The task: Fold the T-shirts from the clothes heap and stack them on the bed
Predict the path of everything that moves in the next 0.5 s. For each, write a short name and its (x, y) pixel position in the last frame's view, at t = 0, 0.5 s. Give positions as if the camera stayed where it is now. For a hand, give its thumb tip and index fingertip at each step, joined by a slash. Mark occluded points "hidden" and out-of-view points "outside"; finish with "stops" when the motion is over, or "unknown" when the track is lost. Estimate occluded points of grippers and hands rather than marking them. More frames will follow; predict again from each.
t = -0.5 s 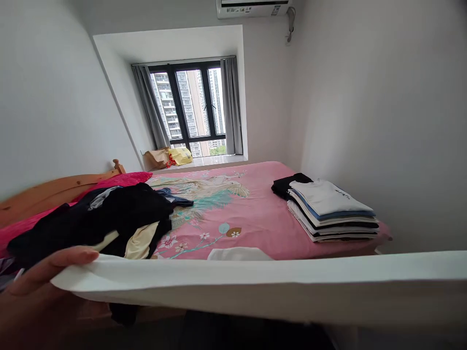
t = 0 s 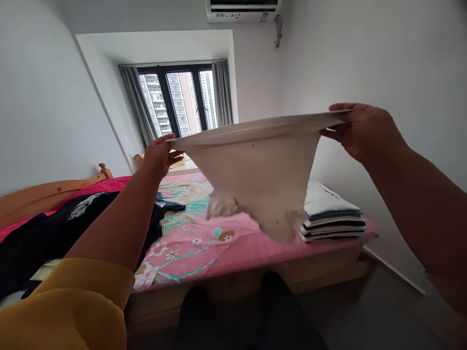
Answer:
white printed T-shirt: (259, 173) (230, 228)
right hand: (350, 117)/(331, 119) (256, 264)/(249, 261)

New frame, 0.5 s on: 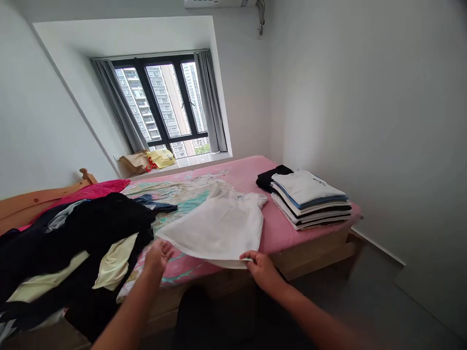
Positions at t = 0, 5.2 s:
right hand: (247, 260)/(241, 258) (283, 226)/(284, 229)

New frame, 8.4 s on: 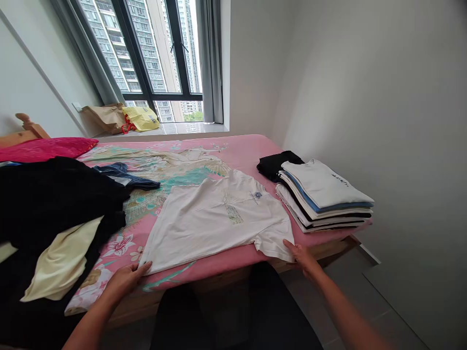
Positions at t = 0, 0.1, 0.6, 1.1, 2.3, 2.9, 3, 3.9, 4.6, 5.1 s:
white printed T-shirt: (219, 218) (220, 218) (220, 219) (220, 225) hidden (206, 212) (211, 216) (222, 222) (213, 214) (209, 213)
left hand: (152, 263)/(139, 275) (151, 262)/(140, 274) (150, 268)/(138, 283) (150, 279)/(142, 291) (125, 265)/(124, 257) (126, 265)/(124, 258) (125, 264)/(123, 262) (148, 262)/(150, 259) (159, 232)/(162, 227) (167, 244)/(173, 241)
right hand: (285, 239)/(285, 246) (286, 238)/(286, 243) (290, 243)/(294, 250) unknown

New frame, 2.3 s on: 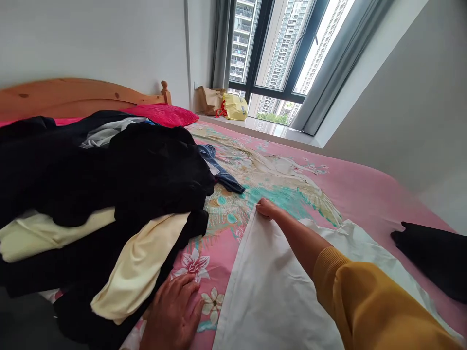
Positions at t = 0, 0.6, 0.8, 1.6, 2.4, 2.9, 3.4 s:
white printed T-shirt: hidden (331, 287) (339, 302) (371, 342) (395, 348) (377, 329) (363, 333)
left hand: (199, 300)/(200, 285) (199, 301)/(200, 286) (200, 299)/(198, 293) (235, 338)/(232, 322) outside/(303, 329) outside outside

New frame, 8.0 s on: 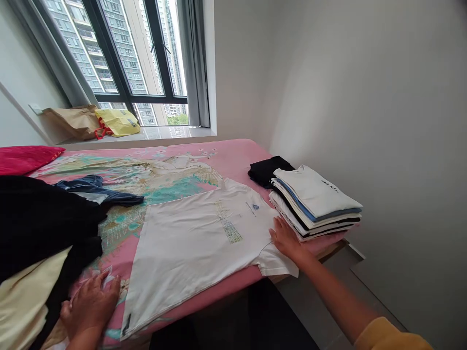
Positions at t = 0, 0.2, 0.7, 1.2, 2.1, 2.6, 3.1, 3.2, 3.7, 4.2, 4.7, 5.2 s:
left hand: (117, 276)/(109, 270) (115, 281)/(108, 273) (195, 261)/(195, 251) (137, 305)/(122, 307) (197, 256)/(201, 250) (225, 229)/(217, 217) unknown
right hand: (271, 230)/(275, 219) (261, 239)/(264, 225) (253, 237)/(253, 224) (254, 248)/(255, 234) (254, 246)/(255, 232) (253, 245)/(254, 231) (254, 247)/(254, 233) (254, 247)/(255, 233) (160, 262)/(158, 250) (230, 207)/(231, 203) (205, 214)/(201, 209) (208, 202)/(208, 193)

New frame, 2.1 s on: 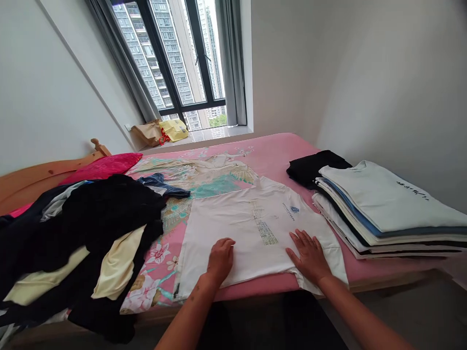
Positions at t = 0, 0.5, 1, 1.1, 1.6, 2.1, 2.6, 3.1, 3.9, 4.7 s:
left hand: (230, 247)/(235, 242) (258, 226)/(250, 213) unknown
right hand: (289, 249)/(291, 234) (289, 247)/(290, 233) (289, 250)/(291, 235) (290, 250)/(291, 235) (201, 245)/(200, 236) (264, 205)/(266, 200) (239, 209)/(236, 204) (242, 197)/(242, 189) (270, 191)/(270, 184) (278, 198)/(283, 191)

